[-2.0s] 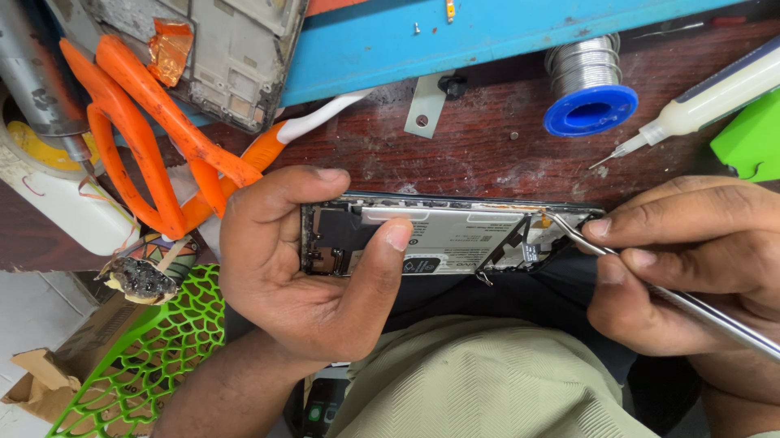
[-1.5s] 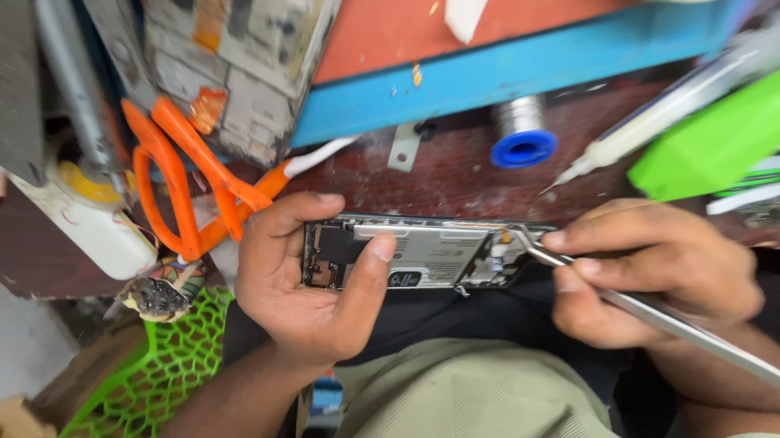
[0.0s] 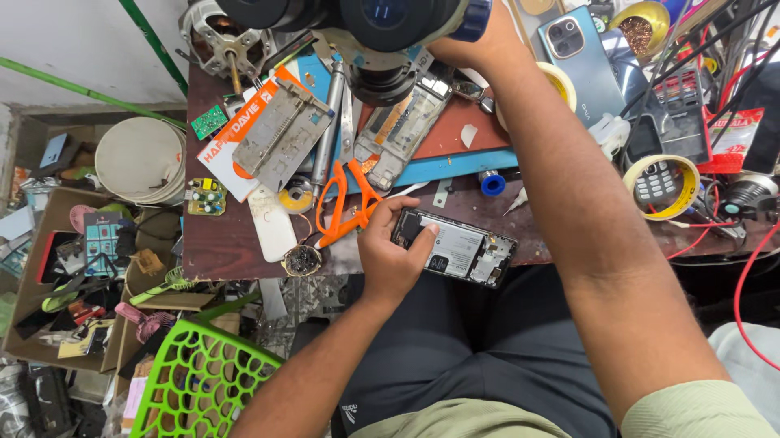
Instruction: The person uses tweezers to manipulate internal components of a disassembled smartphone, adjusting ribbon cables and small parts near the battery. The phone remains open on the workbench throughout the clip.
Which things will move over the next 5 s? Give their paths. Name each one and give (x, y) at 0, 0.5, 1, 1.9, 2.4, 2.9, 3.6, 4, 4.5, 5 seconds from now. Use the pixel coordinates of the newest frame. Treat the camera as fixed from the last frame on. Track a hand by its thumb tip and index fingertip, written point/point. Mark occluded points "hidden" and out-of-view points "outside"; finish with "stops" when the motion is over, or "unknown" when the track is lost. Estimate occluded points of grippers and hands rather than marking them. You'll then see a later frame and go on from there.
opened smartphone with exposed battery: (455, 248) (453, 248) (450, 248) (444, 252) (439, 252) (424, 249) (474, 250) (539, 276) (537, 288) (545, 287)
thin small phone button strip: hidden hidden hidden hidden hidden hidden hidden (562, 296) (543, 300) (528, 320)
left hand: (432, 226)/(417, 202) (432, 226)/(416, 203) (428, 228)/(411, 205) (419, 232)/(402, 210) (413, 233)/(393, 210) (403, 230)/(383, 206) (428, 258)/(399, 245) (498, 315)/(466, 280) (517, 327)/(495, 288) (526, 324)/(518, 313)

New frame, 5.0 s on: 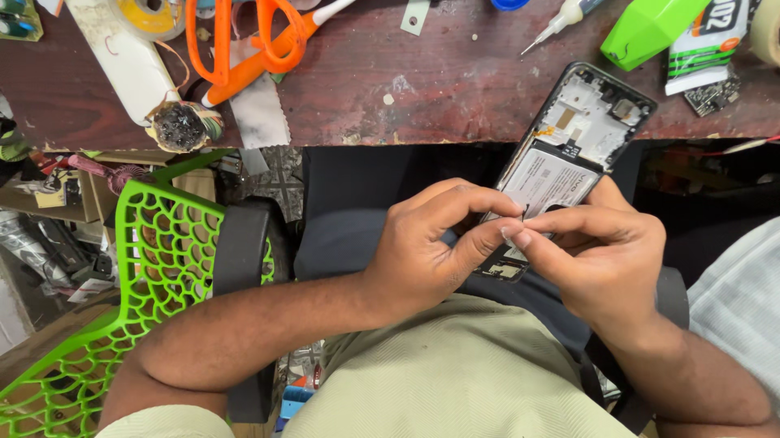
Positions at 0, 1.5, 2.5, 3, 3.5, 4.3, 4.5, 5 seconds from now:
opened smartphone with exposed battery: (558, 172) (553, 150) (520, 266) (514, 274) (515, 272) (522, 277) stops
thin small phone button strip: (522, 215) (562, 213) hidden hidden hidden hidden hidden hidden
left hand: (514, 229)/(507, 209) (494, 203)/(492, 131) (483, 258)/(505, 218) (488, 273)/(502, 247) (498, 277)/(506, 250) (506, 275)/(500, 263) (507, 274)/(492, 265) (500, 273)/(484, 267)
right hand: (520, 234)/(528, 225) (568, 239)/(566, 227) (612, 273)/(625, 263) (584, 287)/(574, 264) (577, 285)/(569, 264) (575, 287)/(571, 269) (572, 296)/(567, 277) (595, 289)/(607, 245)

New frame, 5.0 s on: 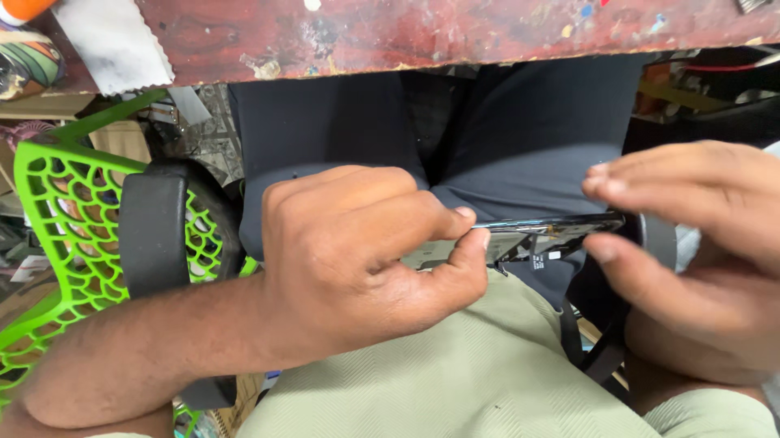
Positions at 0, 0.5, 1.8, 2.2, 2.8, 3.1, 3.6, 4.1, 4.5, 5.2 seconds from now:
opened smartphone with exposed battery: (506, 238) (507, 234) (497, 224) (495, 215) (493, 213) (484, 215) (467, 221) (502, 216) (494, 219) (497, 213)
left hand: (471, 231)/(450, 228) (475, 226)/(447, 228) (472, 229)/(444, 231) (469, 216)/(448, 208) (468, 220)/(444, 197) (489, 228)/(438, 203) (482, 216)/(404, 228) (477, 218)/(454, 204) (471, 213)/(437, 213) (472, 218)/(459, 197)
right hand: (582, 237)/(601, 185) (571, 233)/(572, 196) (540, 206)/(543, 185) (533, 197)/(543, 184) (533, 195)/(538, 181) (530, 195)/(536, 181) (514, 206)/(521, 194) (539, 193)/(544, 179) (533, 197)/(539, 184) (543, 188)/(549, 170)

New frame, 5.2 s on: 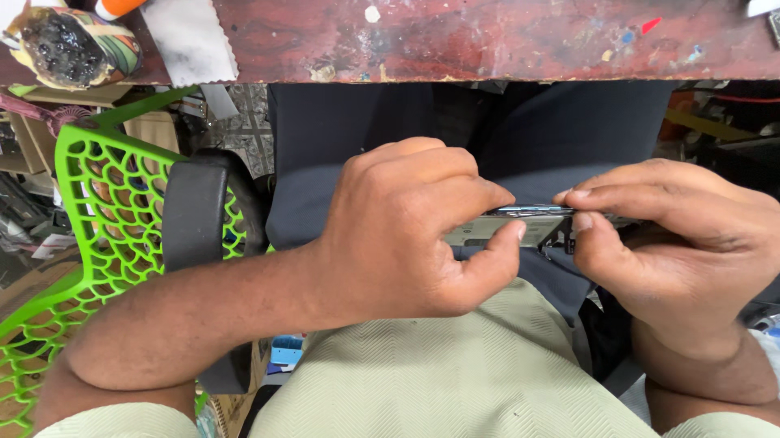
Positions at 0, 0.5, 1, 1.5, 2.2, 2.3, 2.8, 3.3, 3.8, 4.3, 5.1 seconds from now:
opened smartphone with exposed battery: (531, 225) (528, 224) (516, 227) (506, 224) (521, 225) (517, 224) (517, 224) (520, 227) (512, 230) (511, 239) (522, 239)
left hand: (509, 228)/(498, 207) (500, 223)/(469, 224) (494, 239)/(470, 239) (493, 228)/(473, 239) (496, 239)/(490, 219) (496, 232)/(487, 214) (486, 243)/(488, 217) (505, 240)/(490, 217) (486, 237)/(496, 208) (478, 243)/(491, 219) (477, 244)/(522, 207)
right hand: (576, 206)/(584, 189) (573, 227)/(568, 194) (530, 223)/(532, 203) (521, 218)/(526, 202) (538, 229)/(530, 201) (532, 225)/(529, 202) (525, 215)/(527, 204) (527, 225)/(528, 205) (531, 213)/(532, 207) (525, 219)/(523, 206) (536, 221)/(548, 206)

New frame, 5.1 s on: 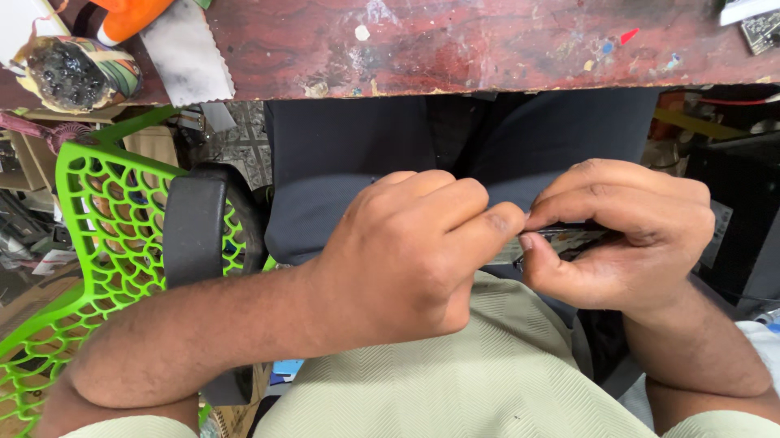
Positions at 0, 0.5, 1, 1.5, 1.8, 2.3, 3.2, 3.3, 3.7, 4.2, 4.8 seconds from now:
opened smartphone with exposed battery: (512, 245) (511, 244) (509, 245) (513, 244) (511, 243) (510, 245) (499, 240) (501, 241) (501, 247) (497, 247) (497, 235)
left hand: (469, 250)/(510, 214) (476, 241)/(505, 218) (483, 232)/(480, 224) (496, 252)/(499, 217) (492, 247)/(471, 236) (493, 250)/(452, 249) (485, 243)/(466, 233) (490, 247)/(470, 237) (485, 252)/(460, 246) (485, 250)/(454, 250) (481, 241)/(469, 229)
right hand: (526, 226)/(537, 211) (532, 226)/(536, 214) (525, 223)/(532, 210) (527, 224)/(554, 213) (522, 229)/(582, 214) (513, 239)/(562, 221) (506, 228)/(521, 221) (508, 232)/(522, 225) (510, 230)/(522, 220) (510, 230)/(521, 220) (510, 222)/(526, 216)

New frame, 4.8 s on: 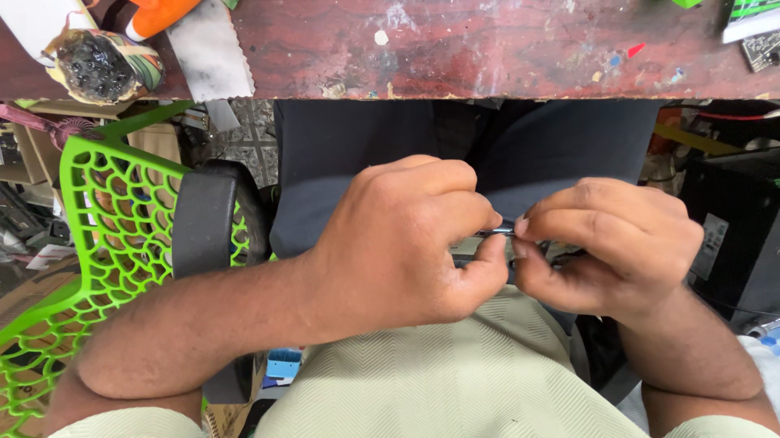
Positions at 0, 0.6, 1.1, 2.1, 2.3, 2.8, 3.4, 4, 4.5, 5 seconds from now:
opened smartphone with exposed battery: (507, 238) (528, 238) (539, 203) (547, 198) (542, 199) (547, 204) (547, 191) (550, 198) (577, 200) (564, 209)
left hand: (492, 244)/(480, 232) (500, 237)/(491, 219) (506, 201)/(493, 192) (505, 197)/(497, 180) (508, 200)/(502, 185) (514, 205)/(498, 192) (520, 195)/(504, 176) (512, 202)/(504, 184) (527, 206)/(519, 181) (506, 197)/(528, 188)
right hand: (519, 226)/(535, 221) (544, 240)/(567, 181) (547, 214)/(592, 186) (540, 207)/(589, 187) (539, 213)/(592, 196) (538, 216)/(594, 201) (542, 207)/(588, 190) (542, 213)/(592, 196) (558, 213)/(628, 193) (545, 224)/(595, 203)

